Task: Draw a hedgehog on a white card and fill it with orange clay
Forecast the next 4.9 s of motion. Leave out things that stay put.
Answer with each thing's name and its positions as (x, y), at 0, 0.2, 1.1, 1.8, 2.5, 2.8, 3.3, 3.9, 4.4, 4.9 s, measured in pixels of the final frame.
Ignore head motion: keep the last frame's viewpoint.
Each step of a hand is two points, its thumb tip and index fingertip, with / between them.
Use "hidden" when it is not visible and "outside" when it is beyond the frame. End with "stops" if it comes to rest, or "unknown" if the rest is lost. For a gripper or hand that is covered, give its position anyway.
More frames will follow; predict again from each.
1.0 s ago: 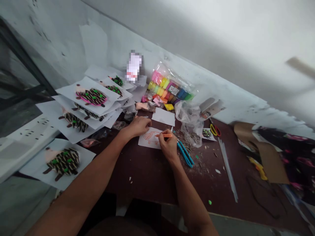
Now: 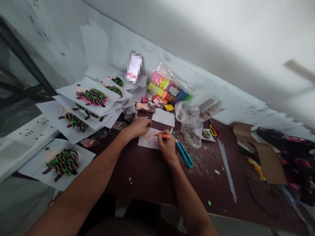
right hand: (159, 134)/(159, 137) (159, 134)/(158, 138) (158, 134)/(157, 138) (159, 134)/(159, 139) (163, 133)/(162, 136) (162, 133)/(161, 135) (161, 133)/(160, 135) (161, 133)/(160, 136) (165, 131)/(163, 128) (157, 134)/(159, 126)

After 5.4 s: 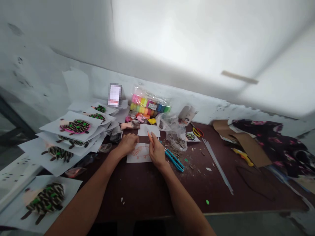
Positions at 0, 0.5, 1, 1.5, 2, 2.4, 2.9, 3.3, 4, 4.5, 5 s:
left hand: (134, 142)/(137, 144) (133, 139)/(136, 141) (131, 138)/(134, 139) stops
right hand: (151, 142)/(148, 132) (152, 144)/(148, 136) (151, 143)/(148, 140) (153, 141)/(152, 145) (154, 145)/(152, 148) (155, 144)/(153, 148) (152, 143)/(150, 144) (150, 144)/(148, 144) (150, 146)/(149, 146) (147, 140)/(146, 138) (128, 128)/(125, 128)

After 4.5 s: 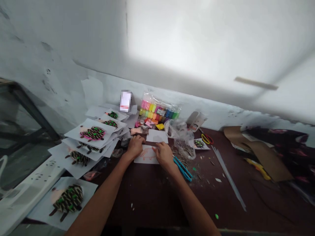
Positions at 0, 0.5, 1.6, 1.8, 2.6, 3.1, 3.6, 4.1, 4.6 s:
orange marker pen: (156, 148) hidden (155, 151) (155, 144) (162, 149) (171, 152) (177, 157) (183, 160) (172, 151)
white card with orange hedgehog sketch: (147, 155) hidden (148, 156) (147, 156) (148, 156) (148, 158) (152, 160) (153, 160) (156, 161)
teal-handled cutters: (182, 168) (182, 168) (182, 168) (182, 168) (182, 168) (176, 161) (177, 162) (183, 162) (190, 167)
right hand: (155, 147)/(154, 144) (138, 135)/(135, 134) (157, 150)/(159, 151) (156, 145)/(157, 145) (163, 150)/(163, 150) (171, 156)/(171, 154) (176, 164)/(178, 162) (183, 167)/(184, 165) (173, 154)/(168, 151)

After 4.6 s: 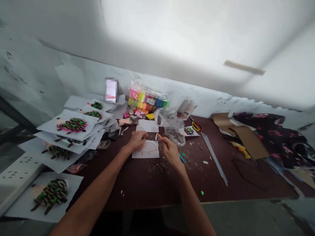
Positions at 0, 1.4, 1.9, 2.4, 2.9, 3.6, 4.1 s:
orange marker pen: (161, 138) (161, 139) (160, 139) (159, 140) (153, 142) stops
right hand: (162, 142)/(157, 139) (156, 137)/(155, 139) (155, 137)/(155, 140) (154, 138)/(154, 140) (150, 140)/(149, 143) stops

